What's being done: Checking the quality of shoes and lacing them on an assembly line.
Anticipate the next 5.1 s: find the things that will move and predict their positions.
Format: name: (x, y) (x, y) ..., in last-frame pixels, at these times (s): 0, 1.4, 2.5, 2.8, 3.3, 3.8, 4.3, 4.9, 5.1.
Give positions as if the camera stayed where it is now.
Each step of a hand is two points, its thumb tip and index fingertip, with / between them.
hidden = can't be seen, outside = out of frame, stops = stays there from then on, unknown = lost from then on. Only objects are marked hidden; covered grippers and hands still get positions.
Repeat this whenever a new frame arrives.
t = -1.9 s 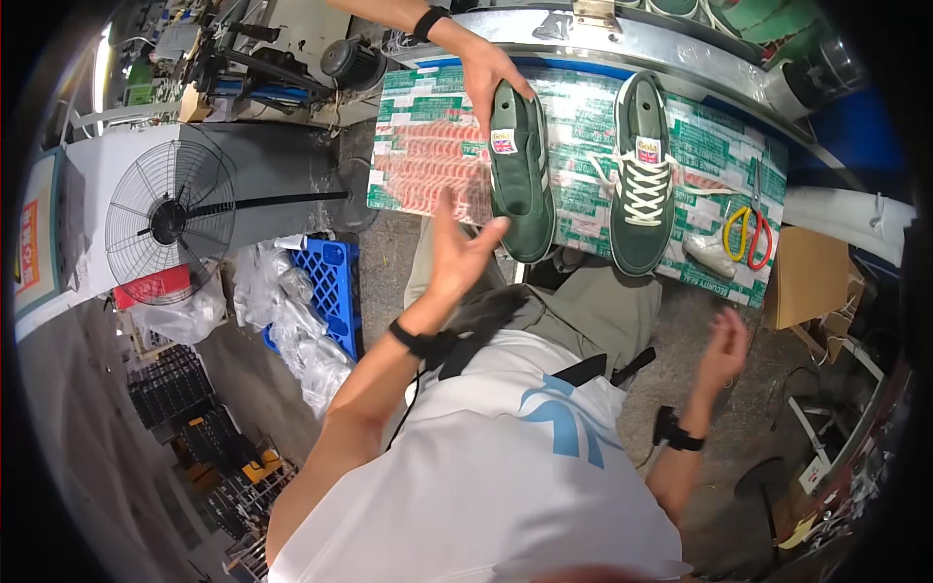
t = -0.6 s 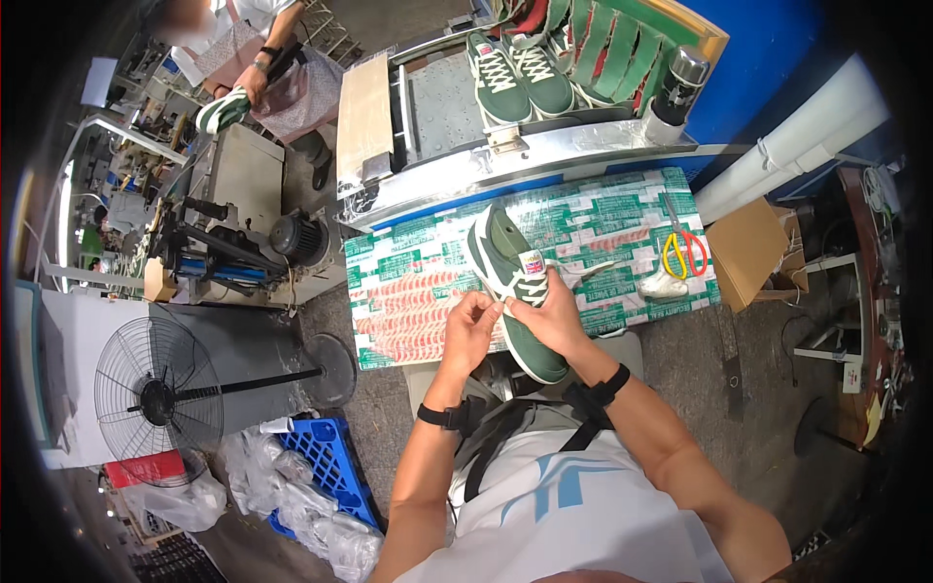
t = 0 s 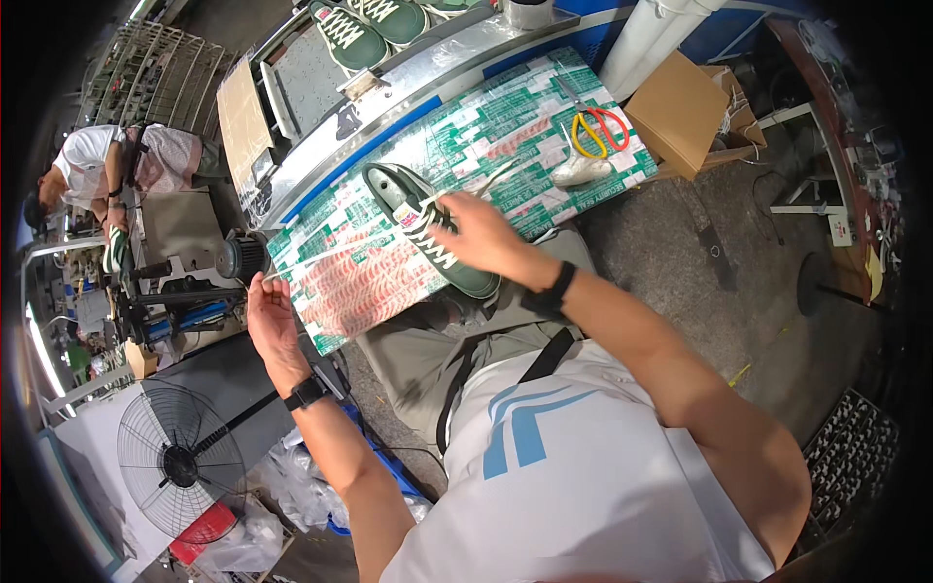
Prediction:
green sneaker with white laces: (430, 230) (445, 216) stops
lacing hook with white wrapped handle: (580, 171) (463, 260) (485, 231) (559, 259) (519, 250) (481, 251) (466, 283) (506, 244) (539, 279)
left hand: (252, 280)/(261, 268) (412, 176)/(384, 159) (425, 171)/(376, 167) (420, 177)/(390, 166) (425, 175)/(382, 164) (424, 172)/(379, 165) (425, 171)/(376, 166) (425, 171)/(379, 163) (426, 172)/(384, 164)
right hand: (433, 238)/(438, 196) (462, 274)/(432, 243) (487, 231)/(442, 203) (564, 254)/(510, 229) (512, 254)/(472, 222) (478, 270)/(444, 236) (469, 287)/(427, 269) (508, 232)/(460, 214) (539, 271)/(484, 246)

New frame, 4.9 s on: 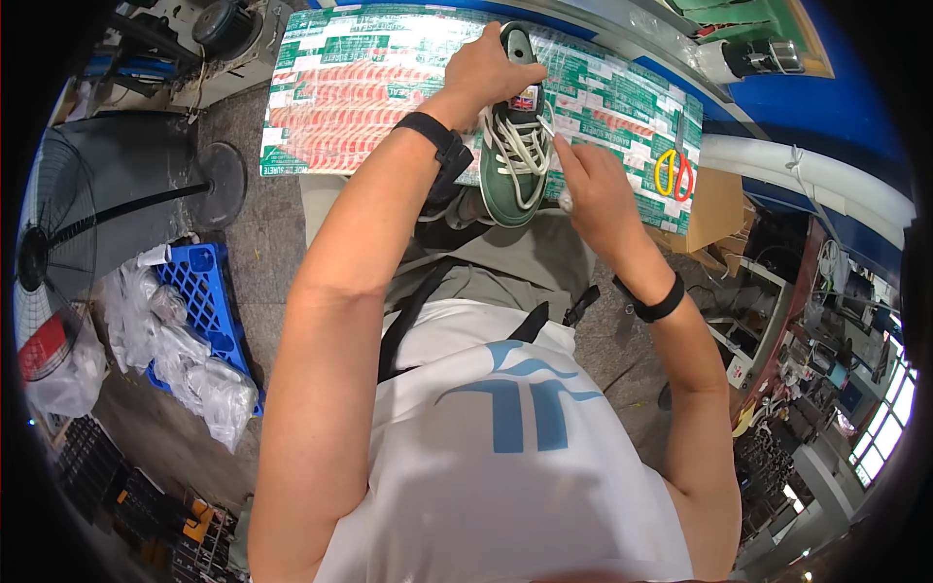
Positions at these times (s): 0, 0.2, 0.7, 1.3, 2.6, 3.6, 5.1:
green sneaker with white laces: (515, 128) (515, 129) (512, 129) (511, 129) (361, 55) outside hidden
green sneaker with white laces: hidden hidden hidden hidden outside outside (474, 105)
lacing hook with white wrapped handle: (566, 195) (579, 249) (537, 207) (570, 208) (589, 161) (587, 155) (594, 146)
left hand: (541, 75)/(493, 29) (540, 77)/(496, 34) (540, 75)/(490, 26) (539, 74)/(491, 36) outside outside (484, 121)/(460, 100)
right hand: (577, 188)/(560, 140) (583, 242)/(568, 186) (529, 220)/(527, 160) (565, 215)/(575, 156) (578, 159)/(595, 139) (576, 152)/(597, 136) (579, 144)/(601, 129)

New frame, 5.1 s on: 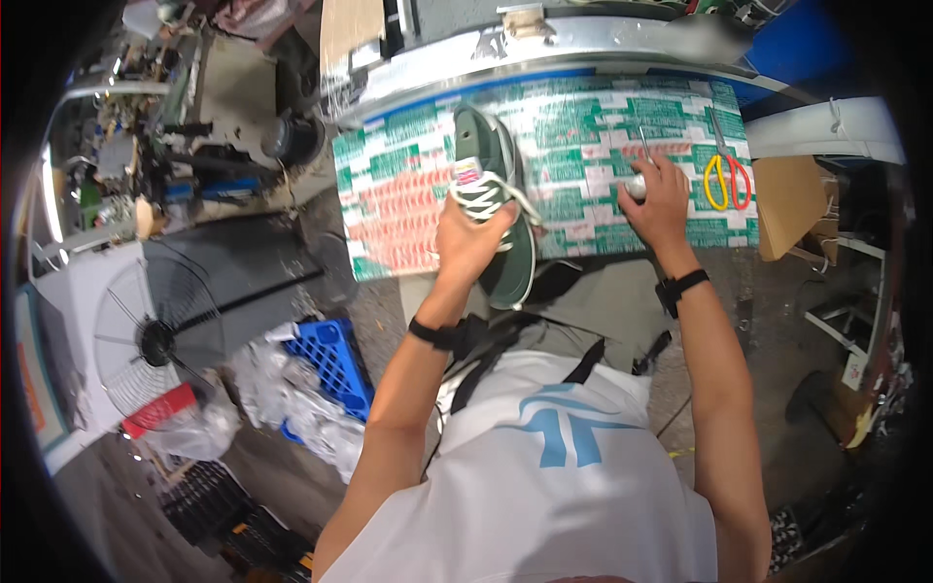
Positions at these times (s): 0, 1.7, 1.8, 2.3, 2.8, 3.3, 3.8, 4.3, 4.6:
green sneaker with white laces: (491, 201) (508, 217) stops
lacing hook with white wrapped handle: (637, 185) (552, 277) (545, 271) (533, 271) (599, 350) (547, 280) (537, 281) (587, 337) (509, 284)
left hand: (513, 206)/(491, 189) (523, 148)/(493, 122) (520, 147)/(491, 122) (510, 140)/(477, 118) (504, 140)/(480, 126) (511, 139)/(478, 119) (514, 140)/(479, 118) (511, 137)/(483, 124) (512, 138)/(476, 118)
right hand: (623, 186)/(638, 165) (525, 299)/(520, 237) (522, 291)/(519, 226) (516, 281)/(514, 213) (578, 363)/(576, 291) (528, 287)/(532, 224) (522, 290)/(520, 225) (562, 345)/(567, 272) (500, 294)/(497, 228)

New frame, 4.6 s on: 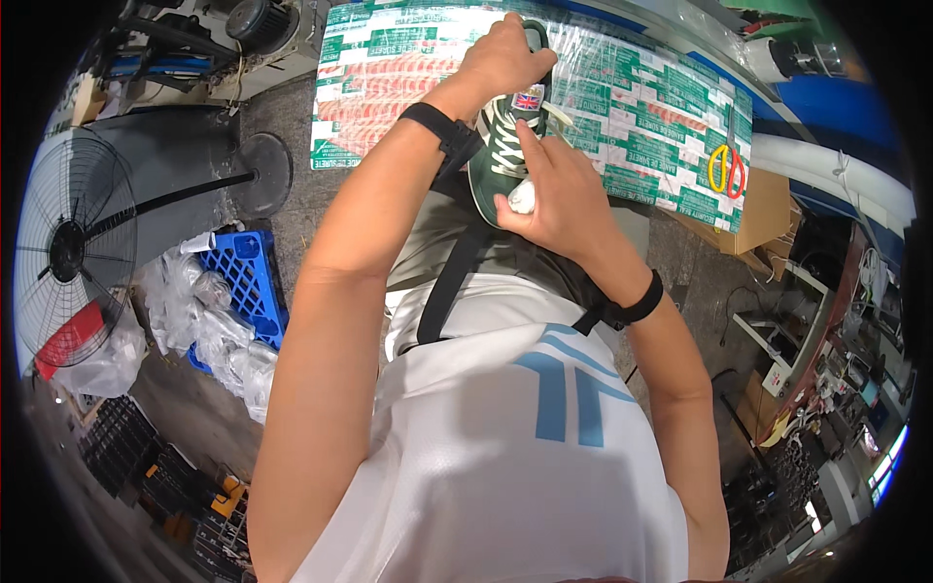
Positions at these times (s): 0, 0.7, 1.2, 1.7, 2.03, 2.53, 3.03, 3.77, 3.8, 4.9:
green sneaker with white laces: (509, 128) (515, 123) (510, 124) (510, 128) (519, 115) outside outside hidden hidden hidden
green sneaker with white laces: hidden hidden hidden hidden outside outside outside outside outside (513, 114)
lacing hook with white wrapped handle: (522, 195) (510, 195) (509, 204) (547, 222) (618, 156) (623, 145) (623, 149) (619, 143) (620, 142) (540, 183)
left hand: (547, 54)/(509, 25) (548, 57)/(510, 39) (548, 58)/(511, 36) (549, 51)/(511, 35) (540, 151)/(491, 93) outside outside outside outside (571, 95)/(551, 111)
right hand: (505, 205)/(526, 130) (486, 208)/(505, 142) (498, 214)/(517, 140) (524, 230)/(542, 159) (603, 148)/(644, 110) (608, 141)/(652, 104) (606, 146)/(649, 109) (603, 142)/(647, 105) (603, 139)/(648, 104) (524, 184)/(557, 137)

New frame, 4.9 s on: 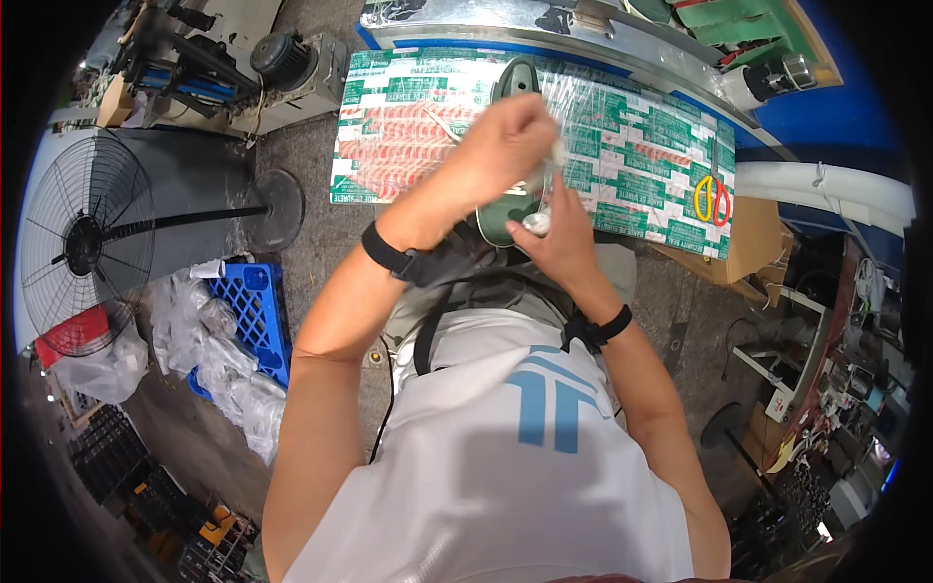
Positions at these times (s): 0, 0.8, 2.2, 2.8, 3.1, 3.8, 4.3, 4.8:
green sneaker with white laces: (513, 157) (509, 151) (511, 159) (513, 151) (510, 160) (509, 155) (506, 152) outside
lacing hook with white wrapped handle: (538, 222) (515, 206) (582, 277) (483, 229) (536, 224) (514, 243) (610, 172) (602, 176)
left hand: (561, 137)/(545, 152) (442, 111)/(435, 103) (540, 96)/(513, 71) (541, 98)/(499, 66) (541, 97)/(500, 63) (536, 97)/(498, 68) (512, 155)/(483, 120) outside
right hand: (524, 222)/(553, 179) (496, 209)/(512, 137) (558, 284)/(573, 210) (469, 242)/(485, 178) (519, 234)/(535, 170) (497, 253)/(506, 187) (599, 168)/(635, 134) (592, 172)/(630, 133)

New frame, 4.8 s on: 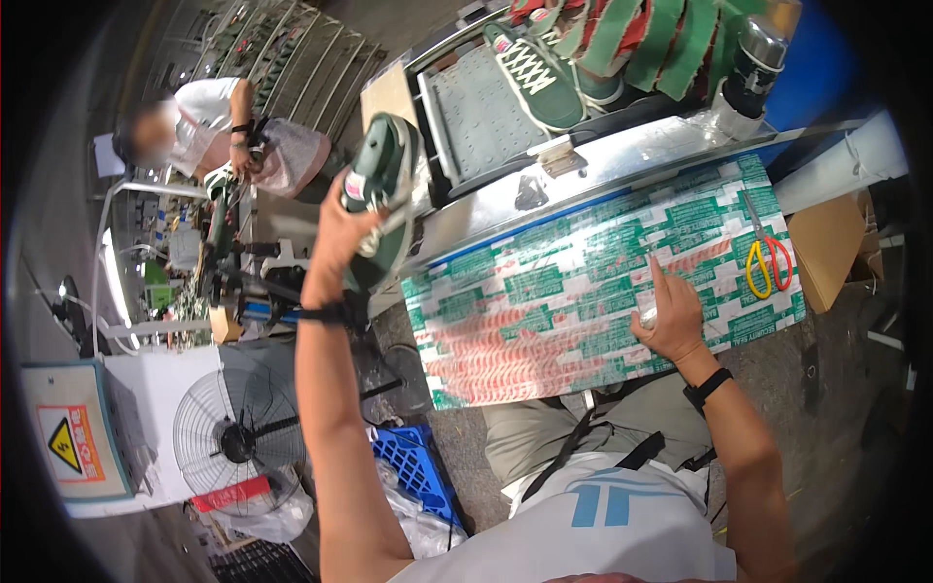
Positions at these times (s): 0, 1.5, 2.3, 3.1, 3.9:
green sneaker with white laces: (376, 201) (393, 137) hidden hidden hidden
green sneaker with white laces: (536, 79) (517, 346) (542, 367) (549, 350) (552, 358)
lacing hook with white wrapped handle: (647, 315) (645, 309) (574, 416) (555, 466) (645, 464)
left hand: (387, 217)/(367, 175) (517, 345)/(498, 319) (483, 343)/(476, 329) (541, 302)/(519, 257) (549, 291)/(521, 265)
right hand: (639, 310)/(656, 256) (633, 309)/(651, 257) (564, 419)/(553, 366) (543, 476)/(529, 425) (631, 474)/(618, 416)

